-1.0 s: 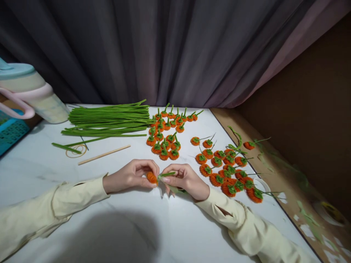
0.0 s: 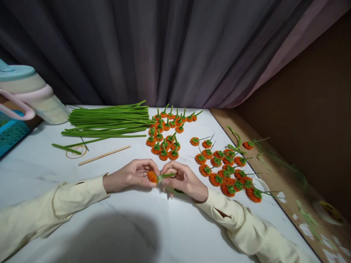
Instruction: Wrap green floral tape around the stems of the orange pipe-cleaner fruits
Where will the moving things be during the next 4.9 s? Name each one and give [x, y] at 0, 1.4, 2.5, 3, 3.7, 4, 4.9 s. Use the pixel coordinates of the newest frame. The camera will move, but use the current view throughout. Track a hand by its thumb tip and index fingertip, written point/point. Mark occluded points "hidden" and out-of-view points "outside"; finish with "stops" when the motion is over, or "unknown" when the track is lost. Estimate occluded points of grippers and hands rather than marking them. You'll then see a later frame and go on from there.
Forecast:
left hand: [155, 185]/[156, 176] [157, 181]/[158, 176] [153, 188]/[159, 172] [149, 171]/[158, 170] [148, 171]/[162, 172] [145, 172]/[164, 174] [148, 171]/[159, 168]
right hand: [162, 181]/[164, 176] [160, 179]/[163, 174] [161, 181]/[164, 171] [164, 170]/[172, 160] [164, 170]/[158, 166] [163, 173]/[158, 155] [163, 170]/[164, 173]

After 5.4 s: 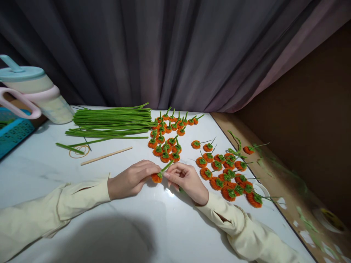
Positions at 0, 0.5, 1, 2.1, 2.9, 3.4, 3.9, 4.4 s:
left hand: [149, 174]/[163, 173] [148, 174]/[164, 173] [148, 175]/[164, 174] [152, 176]/[159, 174] [156, 180]/[159, 170] stops
right hand: [164, 173]/[167, 176] [164, 174]/[167, 176] [164, 174]/[167, 176] [163, 175]/[166, 176] [163, 178]/[166, 176] [164, 185]/[163, 175] [164, 185]/[162, 177] [164, 182]/[164, 176]

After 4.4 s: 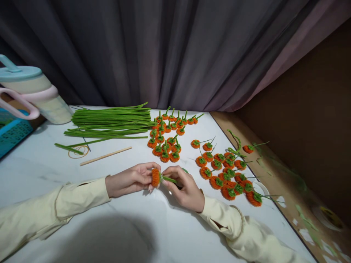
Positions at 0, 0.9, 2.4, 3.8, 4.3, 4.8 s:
orange pipe-cleaner fruit with green stem: [156, 178] [156, 180] [157, 189] [157, 174] stops
green floral tape roll: [182, 174] [182, 174] [176, 194] [179, 191] stops
left hand: [155, 182]/[160, 173] [153, 183]/[160, 176] [154, 190]/[164, 192] [159, 179]/[159, 172] [161, 179]/[159, 171] [159, 181]/[158, 172]
right hand: [164, 181]/[163, 176] [166, 188]/[159, 185] [161, 187]/[166, 185] [165, 179]/[164, 177] [163, 182]/[164, 175] [166, 177]/[165, 175]

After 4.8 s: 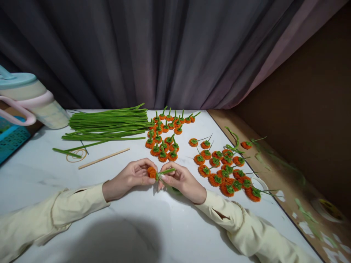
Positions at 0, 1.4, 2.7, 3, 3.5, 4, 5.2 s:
orange pipe-cleaner fruit with green stem: [153, 173] [153, 180] [153, 188] [151, 187] [150, 185] [153, 175] [145, 192]
green floral tape roll: [175, 188] [177, 174] [172, 195] [171, 196] [172, 175] [172, 187] [167, 181]
left hand: [156, 181]/[155, 172] [156, 183]/[157, 181] [155, 190]/[154, 186] [154, 188]/[154, 185] [154, 185]/[154, 185] [155, 167]/[158, 167] [151, 189]/[154, 195]
right hand: [162, 177]/[163, 175] [164, 187]/[161, 185] [158, 190]/[159, 186] [156, 191]/[158, 188] [164, 189]/[155, 183] [161, 181]/[160, 183] [162, 192]/[153, 192]

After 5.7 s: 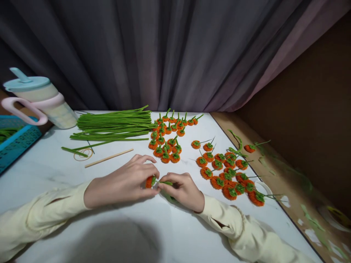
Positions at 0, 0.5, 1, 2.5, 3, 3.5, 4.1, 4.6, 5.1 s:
orange pipe-cleaner fruit with green stem: [151, 182] [156, 187] hidden hidden [153, 190] hidden hidden [160, 186] [147, 181]
green floral tape roll: [172, 196] [169, 195] [170, 181] [168, 181] [169, 180] [169, 181] [170, 181] [169, 194] [170, 193]
left hand: [158, 188]/[157, 184] [158, 189]/[151, 192] [150, 191]/[147, 197] [152, 178]/[155, 186] [151, 186]/[148, 194] [151, 185]/[150, 194] [158, 187]/[153, 193] [152, 182]/[151, 190] [154, 185]/[149, 188]
right hand: [158, 185]/[159, 186] [158, 189]/[156, 190] [164, 196]/[153, 195] [166, 192]/[159, 184] [162, 194]/[157, 192] [162, 194]/[156, 190] [163, 194]/[157, 191] [159, 188]/[157, 188] [159, 186]/[161, 184]

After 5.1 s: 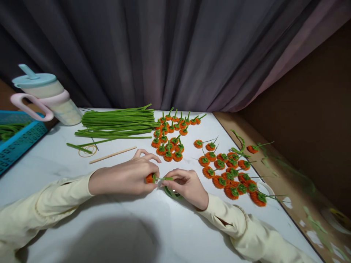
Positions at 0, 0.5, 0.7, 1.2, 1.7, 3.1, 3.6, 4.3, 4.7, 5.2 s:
orange pipe-cleaner fruit with green stem: [151, 178] [150, 187] [150, 188] [149, 189] [149, 187] [163, 186] [159, 190] hidden hidden [157, 191]
green floral tape roll: [173, 191] [173, 192] [173, 192] [173, 192] [172, 191] [170, 179] [171, 179] stops
right hand: [162, 183]/[164, 182] [162, 184]/[162, 184] [162, 185]/[162, 185] [162, 185]/[161, 185] [162, 186]/[161, 186] [167, 189]/[162, 187] [166, 195]/[158, 192] stops

